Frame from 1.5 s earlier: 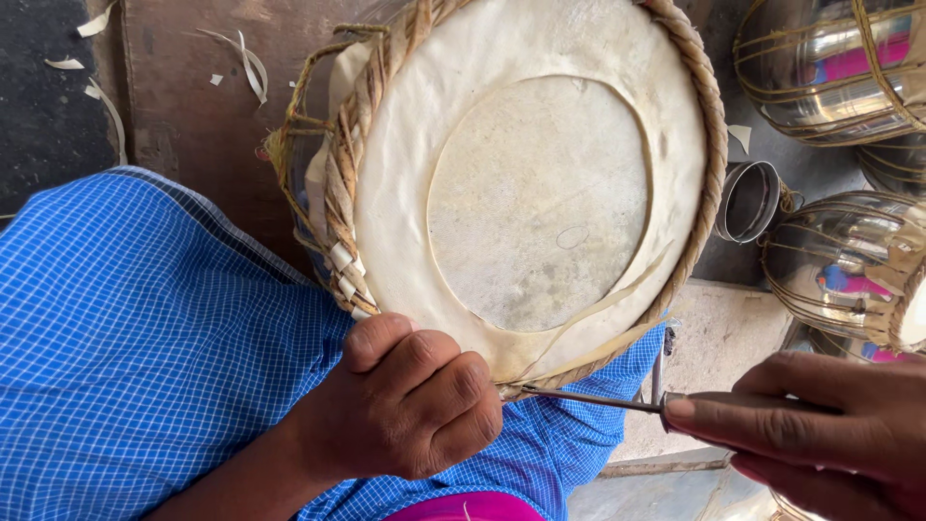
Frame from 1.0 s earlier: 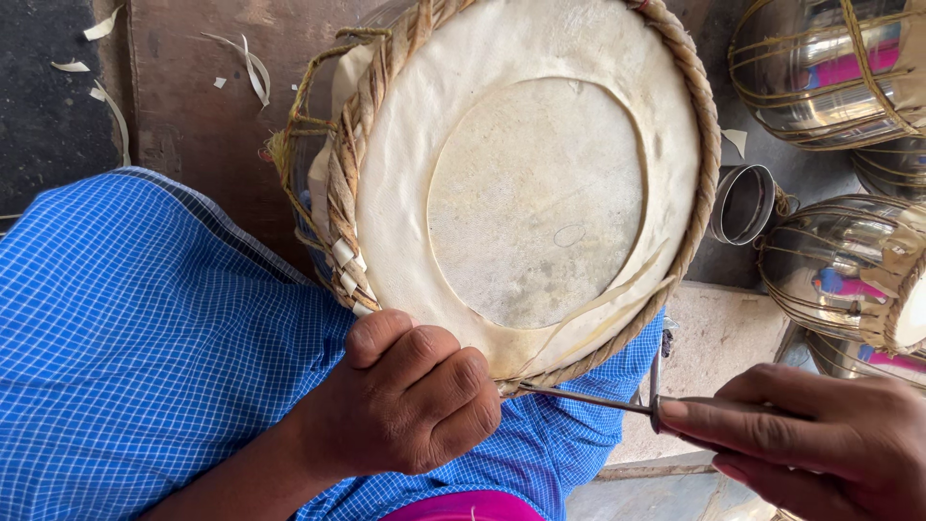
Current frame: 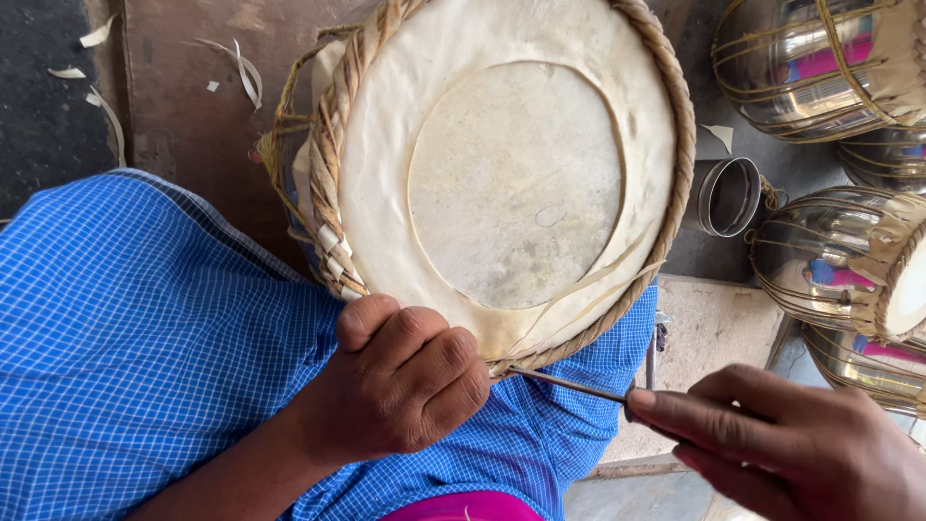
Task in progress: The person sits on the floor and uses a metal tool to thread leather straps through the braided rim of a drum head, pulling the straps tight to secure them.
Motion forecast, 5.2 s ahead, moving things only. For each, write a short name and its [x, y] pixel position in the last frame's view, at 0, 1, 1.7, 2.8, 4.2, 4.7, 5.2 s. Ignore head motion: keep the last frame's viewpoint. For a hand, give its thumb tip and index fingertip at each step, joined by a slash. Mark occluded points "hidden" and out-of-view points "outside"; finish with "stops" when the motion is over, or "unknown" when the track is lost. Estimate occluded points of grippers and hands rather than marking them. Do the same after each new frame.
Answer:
drum with braided rim and hide head: [492, 177] [539, 178] [580, 212] [572, 209] [570, 197] [562, 194] [568, 183]
metal awl with wooden handle: [644, 407] [517, 406] [493, 376] [510, 455] [482, 376] [478, 374] [485, 389]
pale leather strap: hidden [575, 301] [575, 301] [563, 378] [521, 309] [521, 301] [530, 293]
left hand: [484, 374]/[470, 380] [503, 343]/[494, 335] [515, 339]/[511, 330] [543, 397]/[523, 383] [516, 312]/[488, 322] [523, 312]/[490, 325] [533, 325]/[506, 328]
right hand: [693, 457]/[647, 400] [510, 445]/[529, 368] [497, 429]/[493, 336] [558, 411]/[527, 357] [473, 418]/[468, 347] [469, 417]/[461, 345] [485, 430]/[452, 357]

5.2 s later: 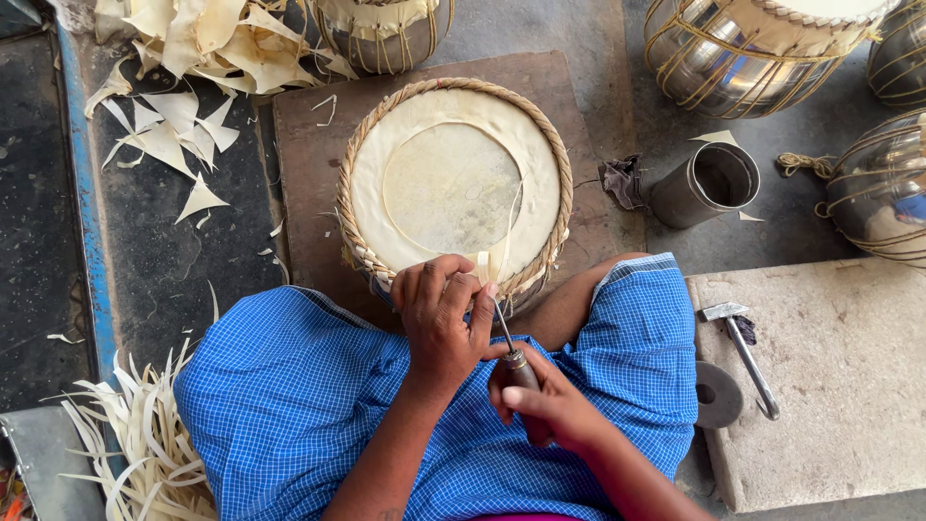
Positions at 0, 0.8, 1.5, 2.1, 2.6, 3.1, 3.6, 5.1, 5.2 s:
drum with braided rim and hide head: [456, 192] [459, 188] [488, 208] [485, 212] [489, 218] [425, 212] [433, 220] [412, 248] [412, 247]
metal awl with wooden handle: [518, 369] [564, 473] [527, 458] [527, 458] [527, 458] [527, 458] hidden [510, 266] [519, 273]
pale leather strap: [509, 232] [509, 232] [516, 341] [488, 325] [521, 354] [473, 403] stops
pale leather strap: [482, 266] [472, 286] stops
left hand: [491, 285]/[476, 293] [465, 299]/[456, 297] [495, 328]/[496, 316] [496, 336]/[492, 308] [499, 344]/[495, 312] [518, 294]/[519, 268] [595, 297]/[613, 279] [457, 370]/[443, 372] [456, 370]/[443, 372]
right hand: [509, 387]/[484, 348] [561, 503]/[549, 462] [539, 367]/[536, 395] [509, 354]/[488, 347] [548, 372]/[534, 370] [562, 489]/[556, 459] [558, 449]/[541, 433] [508, 195]/[526, 188] [518, 202]/[542, 193]

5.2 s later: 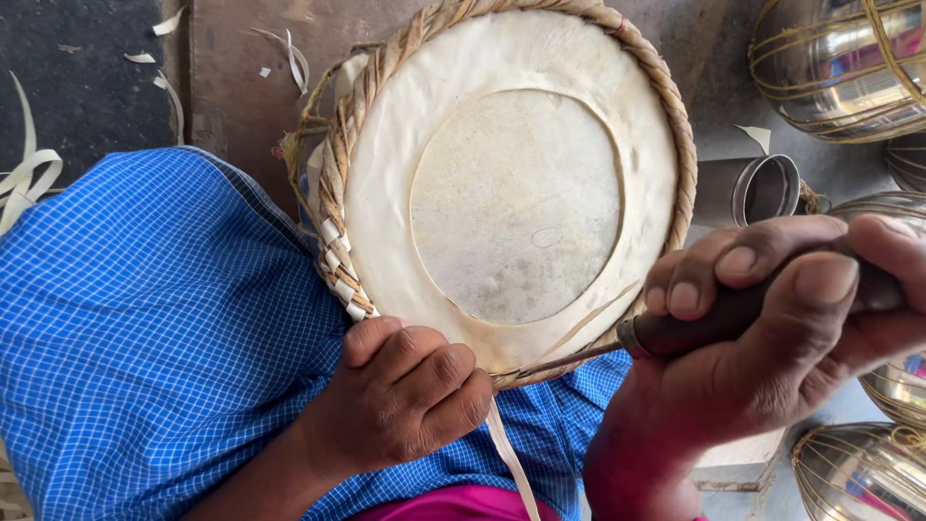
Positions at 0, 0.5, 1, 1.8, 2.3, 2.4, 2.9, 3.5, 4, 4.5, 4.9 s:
drum with braided rim and hide head: [496, 192] [498, 195] [510, 191] [518, 195] [519, 190] [518, 191] [539, 185] [494, 201] [516, 189] stops
metal awl with wooden handle: [668, 327] [684, 343] [687, 386] [713, 395] [721, 407] [711, 402] [713, 370] [695, 342] [709, 384] [703, 386] [711, 393]
left hand: [487, 384]/[471, 387] [486, 389]/[479, 387] [481, 389]/[482, 393] [495, 395]/[485, 398] [495, 385]/[487, 395] [495, 387]/[487, 395] [483, 397]/[468, 402] [481, 391]/[472, 390] [487, 403]/[475, 390] [498, 397]/[481, 385] [495, 391]/[482, 385]
right hand: [798, 273]/[813, 259] [742, 345]/[745, 304] [765, 418]/[700, 382] [783, 438]/[718, 403] [772, 448]/[713, 406] [779, 427]/[715, 385] [782, 424]/[696, 387] [763, 351]/[689, 331] [764, 380]/[716, 358] [776, 426]/[706, 378] [763, 426]/[702, 374]

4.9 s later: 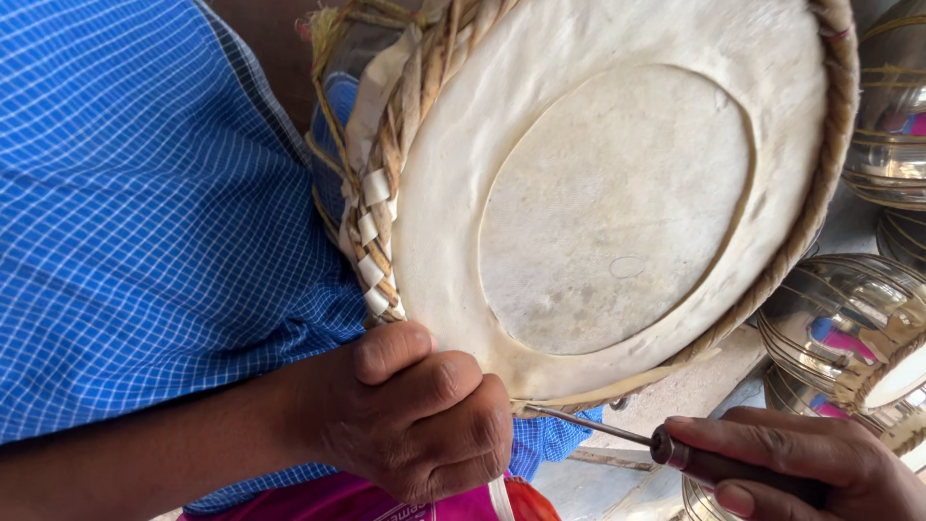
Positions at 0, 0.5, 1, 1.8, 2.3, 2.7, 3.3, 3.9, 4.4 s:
drum with braided rim and hide head: [586, 195] [588, 194] [564, 196] [549, 191] [543, 144] [608, 220] [627, 244] [658, 282] [666, 266]
metal awl with wooden handle: [687, 454] [661, 467] [660, 478] [526, 457] [504, 449] [466, 398] [465, 445] [465, 445] [468, 472]
pale leather strap: [501, 499] [501, 499] [501, 499] [501, 499] [501, 499] [501, 499] [614, 483] [594, 432] [571, 455]
pale leather strap: [615, 391] [615, 391] [615, 391] [615, 391] [615, 391] [615, 391] [615, 391] [564, 421] [534, 439]
left hand: [499, 432]/[481, 416] [507, 420]/[480, 419] [492, 406]/[480, 412] [485, 405]/[491, 389] [495, 372]/[506, 356] [525, 416]/[543, 383] [562, 396]/[580, 389] [569, 447]/[553, 427] [563, 401]/[533, 394]
right hand: [730, 501]/[687, 435] [677, 475]/[669, 436] outside/[664, 461] [504, 499]/[544, 431] [486, 487]/[515, 402] [438, 394]/[433, 380] [539, 415]/[492, 375] [564, 407]/[560, 353] [513, 457]/[557, 399]

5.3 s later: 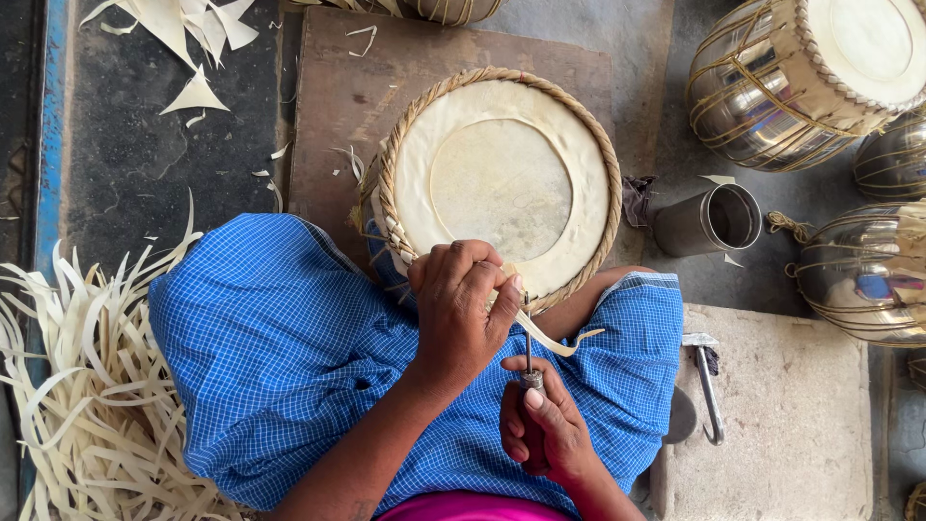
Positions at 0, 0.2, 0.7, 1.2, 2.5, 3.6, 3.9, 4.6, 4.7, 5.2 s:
drum with braided rim and hide head: [492, 192] [493, 192] [496, 191] [499, 188] [506, 188] [530, 201] [529, 203] [525, 205] [519, 195] [527, 179]
metal awl with wooden handle: [531, 391] [530, 390] [555, 435] [555, 435] [555, 435] [555, 435] [555, 435] [555, 435] [555, 435] hidden
pale leather strap: [511, 275] [519, 274] [523, 278] [525, 281] [508, 309] [532, 332] [525, 330] [542, 340] [541, 343] [543, 279]
pale leather strap: [550, 342] [550, 342] [548, 343] [535, 340] [561, 390] stops
left hand: [523, 280]/[503, 286] [526, 284]/[509, 288] [528, 294]/[512, 295] [530, 298]/[510, 298] [503, 309]/[492, 299] [509, 315]/[518, 298] [509, 332]/[524, 298] [498, 327]/[516, 296] [494, 321]/[519, 299] [507, 265]/[528, 253]
right hand: [533, 387]/[505, 363] [533, 386]/[505, 363] [544, 341]/[546, 316] [535, 304]/[549, 300] [539, 388]/[536, 374] [545, 358]/[535, 338] [539, 335]/[520, 344] [563, 353]/[548, 361] [576, 369]/[559, 374] [544, 436]/[535, 418]

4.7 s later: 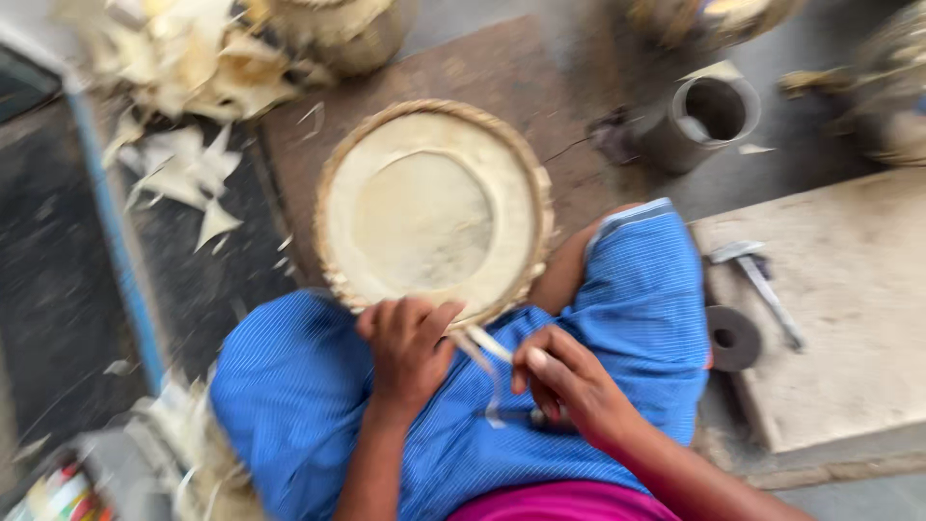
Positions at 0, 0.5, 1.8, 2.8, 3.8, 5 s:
drum with braided rim and hide head: [431, 214] [423, 201] [394, 234] [381, 236] [366, 235] [367, 233]
metal awl with wooden handle: [547, 420] hidden [492, 276] [483, 242] [445, 242] [457, 244]
pale leather strap: [491, 344] [476, 283] hidden hidden hidden hidden
left hand: [453, 334]/[459, 309] [440, 282]/[448, 266] [435, 219]/[400, 200] [433, 219]/[389, 209] [414, 211]/[365, 204] [413, 212]/[362, 202]
right hand: [540, 357]/[528, 366] [558, 424]/[548, 409] [509, 310]/[496, 253] [514, 271]/[485, 222] [485, 270]/[466, 226] [502, 267]/[506, 222]

